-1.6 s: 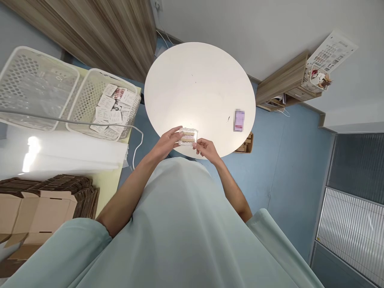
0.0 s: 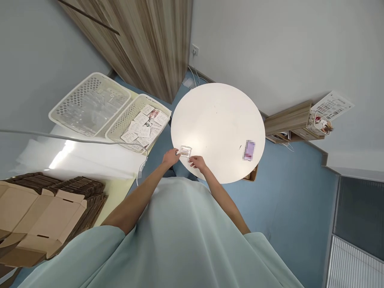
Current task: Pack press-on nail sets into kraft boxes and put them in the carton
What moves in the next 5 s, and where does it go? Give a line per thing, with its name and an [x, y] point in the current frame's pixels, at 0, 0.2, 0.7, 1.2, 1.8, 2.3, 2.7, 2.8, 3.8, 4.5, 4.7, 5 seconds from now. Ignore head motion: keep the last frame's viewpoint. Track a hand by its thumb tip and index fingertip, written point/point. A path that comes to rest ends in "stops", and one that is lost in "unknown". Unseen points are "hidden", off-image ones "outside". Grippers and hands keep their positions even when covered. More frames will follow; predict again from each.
white foam wrap sheet: hidden hidden hidden hidden hidden [62, 165] [61, 165] [52, 169] [44, 171] [91, 166] [127, 153] [181, 134]
left hand: [181, 154]/[179, 151] [182, 156]/[182, 153] [186, 166]/[186, 162] [164, 166]/[165, 162] [114, 175]/[119, 168] [104, 186]/[111, 178] [105, 182]/[109, 175] [103, 177]/[109, 172] [98, 169]/[108, 170] [144, 162]/[145, 153] [161, 155]/[162, 148] [193, 146]/[194, 145]
right hand: [189, 158]/[189, 160] [193, 161]/[194, 161] [199, 165]/[200, 164] [181, 167]/[183, 165] [130, 169]/[128, 168] [132, 168]/[130, 167] [123, 167]/[124, 167] [119, 167]/[120, 167] [110, 176]/[109, 171] [148, 158]/[153, 160] [182, 150]/[183, 152] [222, 148]/[220, 149]

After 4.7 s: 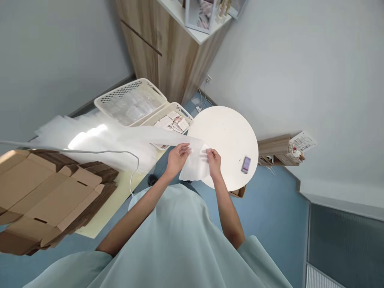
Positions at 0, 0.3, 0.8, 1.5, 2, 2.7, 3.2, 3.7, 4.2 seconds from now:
clear press-on nail case: [195, 156] [195, 156] [195, 156] [195, 156] [195, 156] [195, 156] [202, 158] [208, 161] [213, 168]
white foam wrap sheet: [174, 142] [211, 137] [219, 148] [222, 149] [226, 144] [230, 149] [225, 149] [224, 152] [223, 153]
left hand: [190, 151]/[189, 146] [213, 149]/[213, 149] [212, 157]/[212, 155] [211, 158]/[213, 155] [217, 160]/[218, 160] [217, 158]/[213, 156] [199, 161]/[200, 153] [203, 166]/[206, 159] [207, 171]/[212, 166]
right hand: [208, 150]/[205, 152] [234, 155]/[230, 157] [226, 170]/[225, 173] [221, 158]/[220, 159] [222, 153]/[220, 154] [232, 158]/[230, 159] [228, 159]/[227, 161] [223, 173]/[227, 173] [220, 179]/[221, 178]

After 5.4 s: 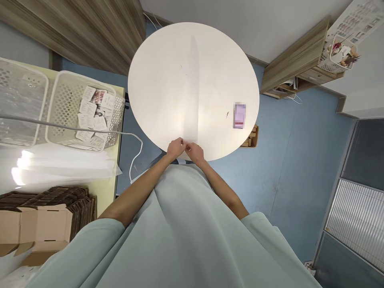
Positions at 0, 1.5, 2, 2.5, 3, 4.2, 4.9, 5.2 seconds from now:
white foam wrap sheet: [190, 108] [191, 115] [191, 116] [190, 115] [190, 114] [188, 124] [188, 119] [189, 119]
left hand: [186, 142]/[185, 144] [194, 154]/[195, 142] [188, 154]/[195, 141] [191, 143]/[189, 135] [187, 137]/[178, 127] [189, 148]/[186, 137] [181, 134]/[181, 129] [187, 138]/[190, 125]
right hand: [186, 148]/[185, 150] [194, 143]/[195, 145] [199, 143]/[197, 140] [197, 142]/[194, 138] [194, 133]/[196, 133] [192, 145]/[192, 138] [194, 131]/[196, 126] [191, 136]/[188, 126]

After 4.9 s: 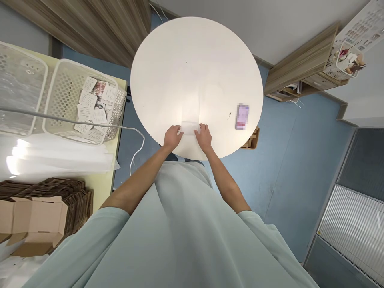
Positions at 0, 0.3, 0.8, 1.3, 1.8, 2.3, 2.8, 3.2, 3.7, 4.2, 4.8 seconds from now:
white foam wrap sheet: [190, 117] [191, 117] [190, 131] [190, 129] [190, 125] [188, 126] [188, 134] [188, 130] stops
left hand: [183, 132]/[182, 127] [188, 136]/[191, 123] [185, 150]/[189, 138] [187, 140]/[189, 135] [186, 132]/[184, 128] [184, 137]/[184, 125] [180, 149]/[186, 139] [184, 140]/[183, 138] [181, 136]/[180, 131] [184, 143]/[186, 131] [183, 144]/[183, 135]
right hand: [196, 130]/[198, 124] [192, 134]/[190, 125] [192, 148]/[189, 139] [192, 140]/[192, 136] [192, 129]/[194, 125] [190, 137]/[187, 123] [189, 151]/[189, 140] [192, 139]/[193, 137] [193, 132]/[191, 125] [190, 143]/[186, 130] [189, 144]/[189, 135]

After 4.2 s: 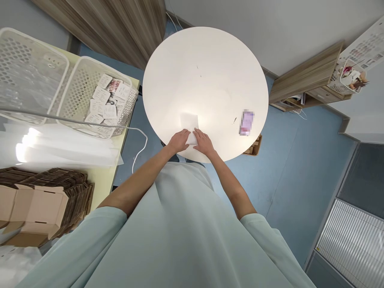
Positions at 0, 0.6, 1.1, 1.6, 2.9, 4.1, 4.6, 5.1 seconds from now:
white foam wrap sheet: [190, 130] [190, 132] [192, 126] [185, 125] [171, 126] stops
kraft cardboard mailer box: hidden hidden hidden hidden hidden [43, 212] [42, 210] outside
left hand: [188, 144]/[191, 133] [187, 145]/[188, 136] [184, 131]/[184, 131] [181, 133]/[178, 129] [123, 155]/[123, 148] [56, 199]/[72, 192] [41, 206]/[55, 198] outside
right hand: [193, 145]/[191, 132] [193, 145]/[194, 136] [196, 127]/[199, 122] [187, 135]/[188, 128] [148, 150]/[148, 150] [72, 197]/[70, 198] [94, 192]/[92, 191] outside/[16, 198]

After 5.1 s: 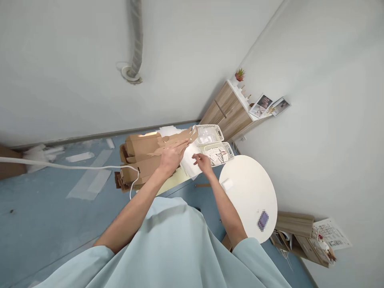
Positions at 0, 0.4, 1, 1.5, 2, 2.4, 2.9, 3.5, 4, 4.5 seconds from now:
kraft cardboard mailer box: [176, 142] [234, 159] [251, 200] [242, 201] stops
left hand: [187, 146]/[191, 143] [239, 175]/[245, 175] [243, 212]/[247, 218] [228, 203]/[231, 203] [229, 202]/[231, 201] [228, 200]/[231, 196] [233, 198]/[233, 196] [231, 193]/[228, 193] [235, 201]/[232, 197] [231, 200]/[228, 199]
right hand: [194, 155]/[192, 159] [252, 169]/[248, 175] [259, 217]/[254, 221] [250, 217]/[249, 217] [244, 204]/[246, 202] [235, 212]/[246, 205] [234, 214]/[245, 204] [234, 214]/[245, 204] [233, 214]/[244, 203] [236, 212]/[245, 203]

